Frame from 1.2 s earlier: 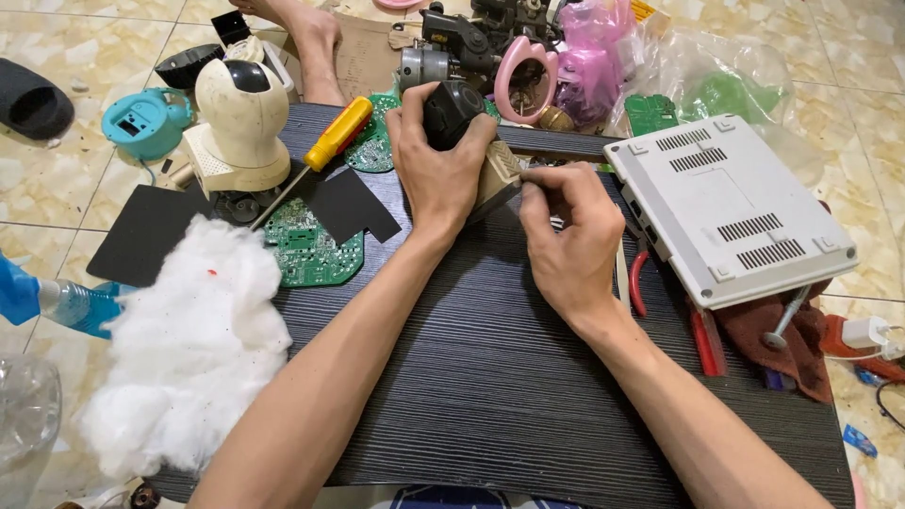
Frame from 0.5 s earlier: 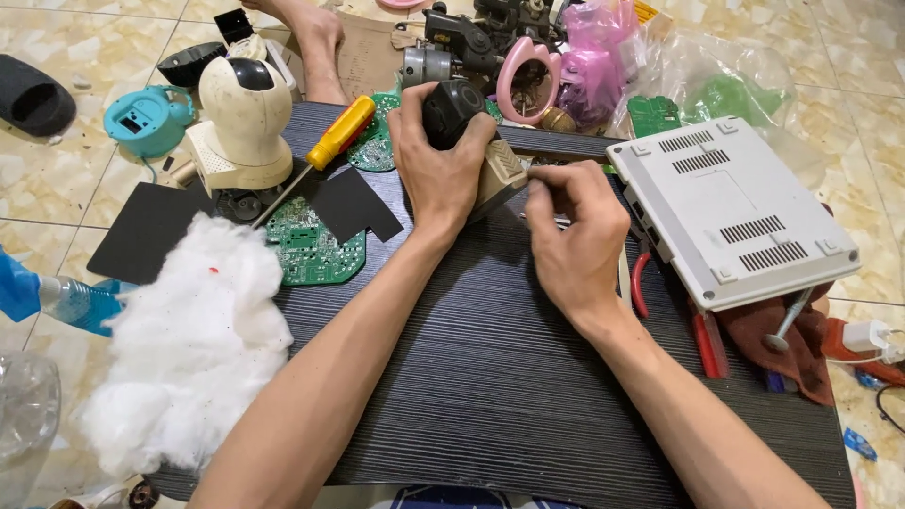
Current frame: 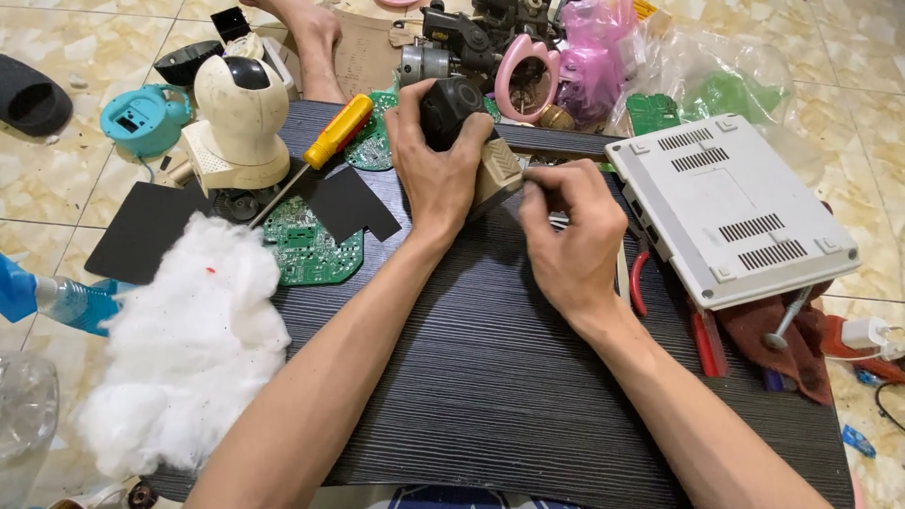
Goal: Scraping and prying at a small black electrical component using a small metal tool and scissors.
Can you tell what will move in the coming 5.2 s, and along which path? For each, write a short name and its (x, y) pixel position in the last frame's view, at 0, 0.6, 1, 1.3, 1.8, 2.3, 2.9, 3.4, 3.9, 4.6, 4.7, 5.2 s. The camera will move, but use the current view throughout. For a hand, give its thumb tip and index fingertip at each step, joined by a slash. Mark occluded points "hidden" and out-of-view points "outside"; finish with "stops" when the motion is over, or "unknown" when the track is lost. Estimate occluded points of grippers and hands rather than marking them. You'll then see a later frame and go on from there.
small dark gray scraping piece: (518, 199) (506, 201) (504, 198) (508, 216) (506, 210) (498, 208) (502, 205) (507, 201) (503, 205) (512, 231) (505, 202) (509, 206)
left hand: (487, 117)/(440, 83) (484, 115)/(438, 90) (478, 110)/(428, 92) (484, 106)/(430, 86) (476, 114)/(433, 91) (479, 115)/(436, 90) (479, 114)/(437, 98) (480, 105)/(437, 104) (471, 110)/(441, 99) stops
right hand: (528, 192)/(526, 177) (516, 193)/(520, 177) (506, 199)/(510, 177) (495, 199)/(493, 183) (498, 208)/(501, 186) (498, 208)/(499, 190) (504, 203)/(502, 187) (505, 204)/(506, 182) (501, 204)/(500, 186) (493, 214)/(491, 196) (514, 200)/(513, 182) (511, 203)/(516, 192)

